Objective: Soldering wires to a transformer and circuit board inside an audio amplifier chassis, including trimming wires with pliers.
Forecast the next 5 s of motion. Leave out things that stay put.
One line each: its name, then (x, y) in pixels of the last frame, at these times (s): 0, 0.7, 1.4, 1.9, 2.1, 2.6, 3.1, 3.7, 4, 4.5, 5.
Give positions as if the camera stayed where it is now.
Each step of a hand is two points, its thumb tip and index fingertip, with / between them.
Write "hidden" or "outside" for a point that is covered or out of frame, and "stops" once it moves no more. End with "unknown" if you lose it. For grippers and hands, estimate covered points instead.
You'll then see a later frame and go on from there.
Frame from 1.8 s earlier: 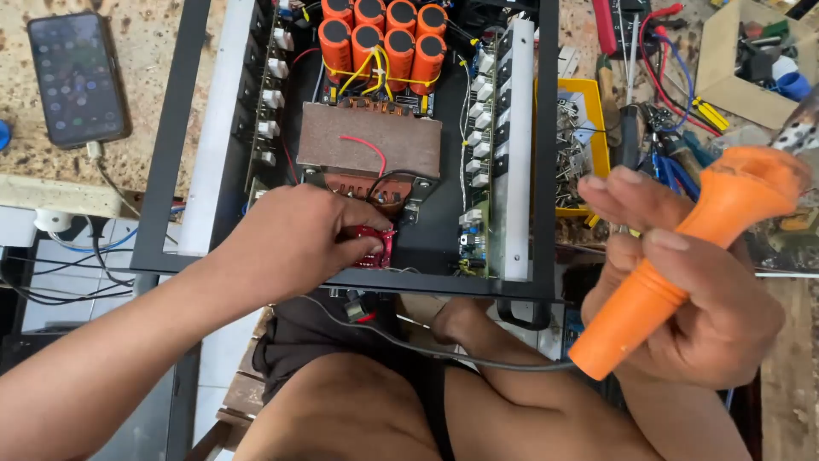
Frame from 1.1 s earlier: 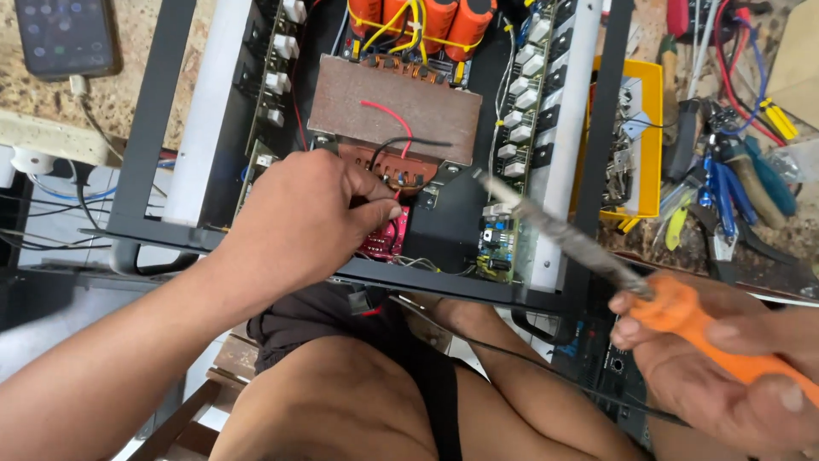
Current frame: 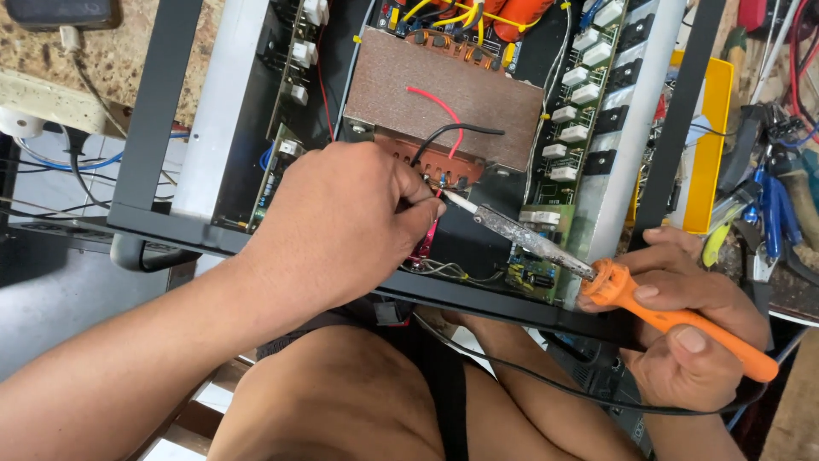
orange-handled soldering iron: (607, 282) (606, 279) (601, 273) (602, 274) (602, 273) (605, 272) (607, 270) (660, 270) (676, 278) (696, 292) (702, 299)
left hand: (424, 203)/(393, 252) (426, 201)/(396, 250) (426, 203)/(389, 251) (437, 206)/(398, 250) (440, 208)/(394, 249) (430, 204)/(378, 242) (431, 202)/(381, 244) (433, 204)/(382, 244) (436, 203)/(392, 248) (441, 203)/(399, 249) (438, 201)/(388, 247)
right hand: (668, 321)/(635, 289) (664, 318)/(634, 287) (662, 304)/(636, 280) (666, 300)/(636, 280) (667, 299)/(637, 279) (668, 298)/(643, 279) (673, 295)/(643, 277) (746, 320)/(705, 290) (768, 332)/(726, 298) (798, 358)/(752, 320) outside/(764, 329)

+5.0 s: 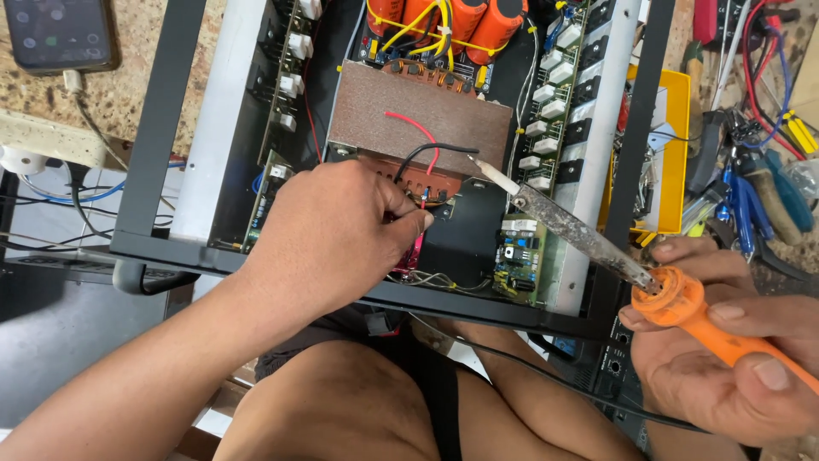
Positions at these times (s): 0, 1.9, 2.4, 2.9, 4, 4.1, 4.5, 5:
orange-handled soldering iron: (663, 293) outside hidden hidden hidden hidden hidden hidden
blue-handled cutting pliers: (746, 211) (746, 211) (746, 211) (752, 205) (518, 241) (499, 232) (487, 227) (478, 229)
left hand: (418, 215)/(372, 260) outside unknown
right hand: (766, 355)/(719, 318) (805, 281)/(772, 274) outside (739, 214)/(754, 210) (578, 260)/(520, 201) (572, 256)/(516, 190) (537, 248)/(512, 179) (492, 229)/(519, 185)

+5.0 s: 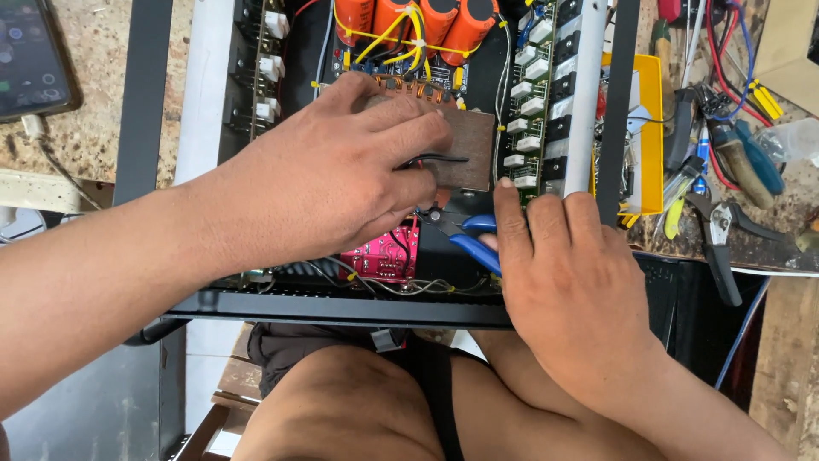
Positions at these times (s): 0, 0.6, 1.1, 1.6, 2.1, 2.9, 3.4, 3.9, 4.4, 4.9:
blue-handled cutting pliers: (471, 233) (471, 234) (505, 241) (559, 248) (803, 209) (729, 224) outside (818, 203) (758, 187) (733, 199)
red wire: (422, 159) (422, 164) (421, 152) (420, 140) (420, 140) (443, 135) (703, 248) hidden hidden hidden
black wire: (433, 158) (433, 158) (433, 158) (433, 158) (433, 158) (433, 158) (433, 158) (433, 158) (432, 180) (407, 187)
left hand: (430, 205)/(421, 197) (422, 202)/(418, 195) (424, 189)/(430, 195) (269, 453)/(261, 441) (235, 356)/(210, 341) (440, 185)/(414, 97) (681, 190)/(745, 165) (466, 187)/(451, 142) (426, 193)/(422, 188) (381, 193)/(390, 204)
right hand: (485, 232)/(507, 186) (489, 235)/(510, 221) (560, 255)/(539, 211) (590, 225)/(592, 176) (743, 196)/(730, 165) (657, 223)/(675, 175) (772, 205)/(740, 163) (778, 198)/(785, 185) (731, 182)/(776, 181) (787, 182)/(768, 184)

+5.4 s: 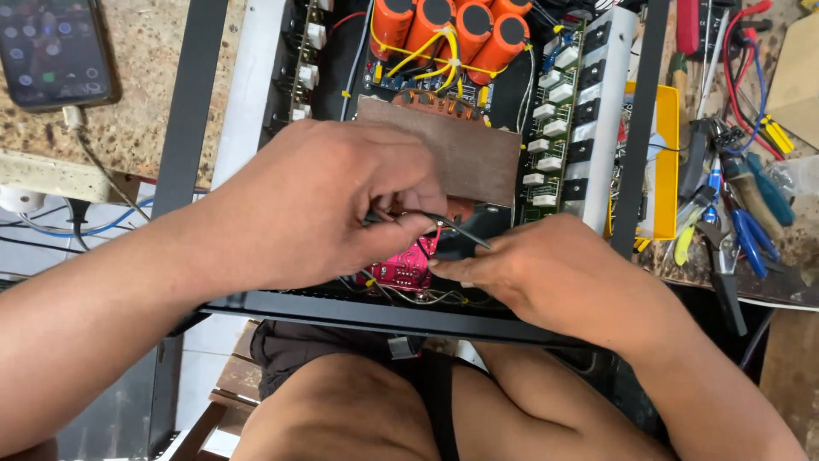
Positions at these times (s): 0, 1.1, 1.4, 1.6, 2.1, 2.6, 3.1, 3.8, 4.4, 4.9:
black wire: (438, 218) (426, 220) (425, 225) (433, 239) (472, 237) (468, 240) (423, 242) (380, 225) (380, 225) (390, 225)
left hand: (410, 219)/(417, 228) (396, 235)/(410, 213) (394, 228)/(417, 213) (415, 251)/(424, 212) (427, 210)/(435, 221) (432, 205)/(436, 220) (403, 236)/(410, 223) (311, 237)/(328, 250) (354, 232)/(343, 237) (360, 235)/(348, 248)
right hand: (488, 280)/(432, 273) (448, 280)/(439, 259) (443, 272)/(425, 244) (441, 267)/(433, 255) (445, 264)/(473, 271) (455, 288)/(418, 282) (468, 268)/(421, 263) (462, 271)/(429, 261) (452, 265)/(437, 252) (464, 255)/(439, 248)

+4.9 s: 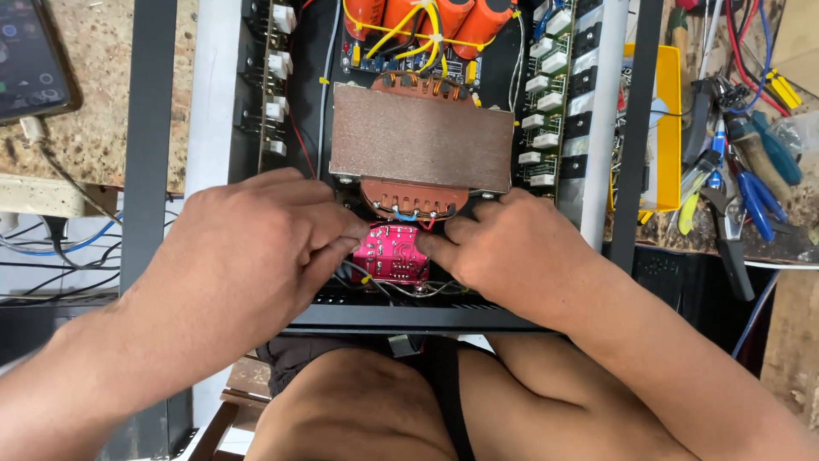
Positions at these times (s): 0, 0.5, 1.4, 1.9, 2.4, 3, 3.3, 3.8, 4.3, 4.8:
black wire: (381, 224) (381, 223) (381, 226) (388, 233) (395, 244) (395, 231) (401, 225) (398, 223) (407, 226) (405, 225)
left hand: (350, 238)/(338, 253) (350, 242)/(335, 255) (346, 254)/(337, 245) (305, 231)/(329, 249) (346, 232)/(339, 245) (325, 212)/(321, 237) (325, 199)/(307, 240) (323, 200)/(307, 243) (366, 180)/(396, 186) (360, 184)/(428, 186)
right hand: (462, 246)/(435, 241) (464, 241)/(437, 239) (468, 251)/(437, 237) (478, 252)/(429, 235) (452, 251)/(420, 239) stops

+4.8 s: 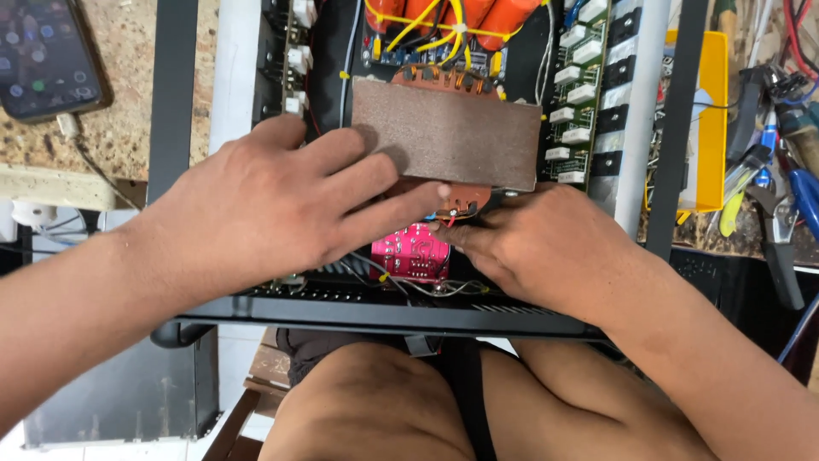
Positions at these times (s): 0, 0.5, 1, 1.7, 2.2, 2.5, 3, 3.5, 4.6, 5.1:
black wire: (414, 218) (412, 217) (406, 211) (400, 196) (410, 209) (412, 216) (391, 236) (397, 226) (363, 189) (379, 212)
left hand: (368, 175)/(438, 177) (379, 167)/(362, 192) (363, 176)/(338, 204) (374, 166)/(335, 201) (385, 200)/(347, 222) (394, 188)/(355, 216) (383, 185)/(354, 212) (388, 201)/(358, 211) (379, 215)/(370, 119) (365, 213)/(369, 119)
right hand: (466, 249)/(446, 233) (467, 248)/(444, 232) (480, 242)/(457, 236) (497, 252)/(459, 241) (494, 254)/(456, 240) (480, 256)/(454, 239) (413, 273)/(437, 243) (412, 232)/(449, 243) (359, 212)/(380, 225) (457, 260)/(398, 248)

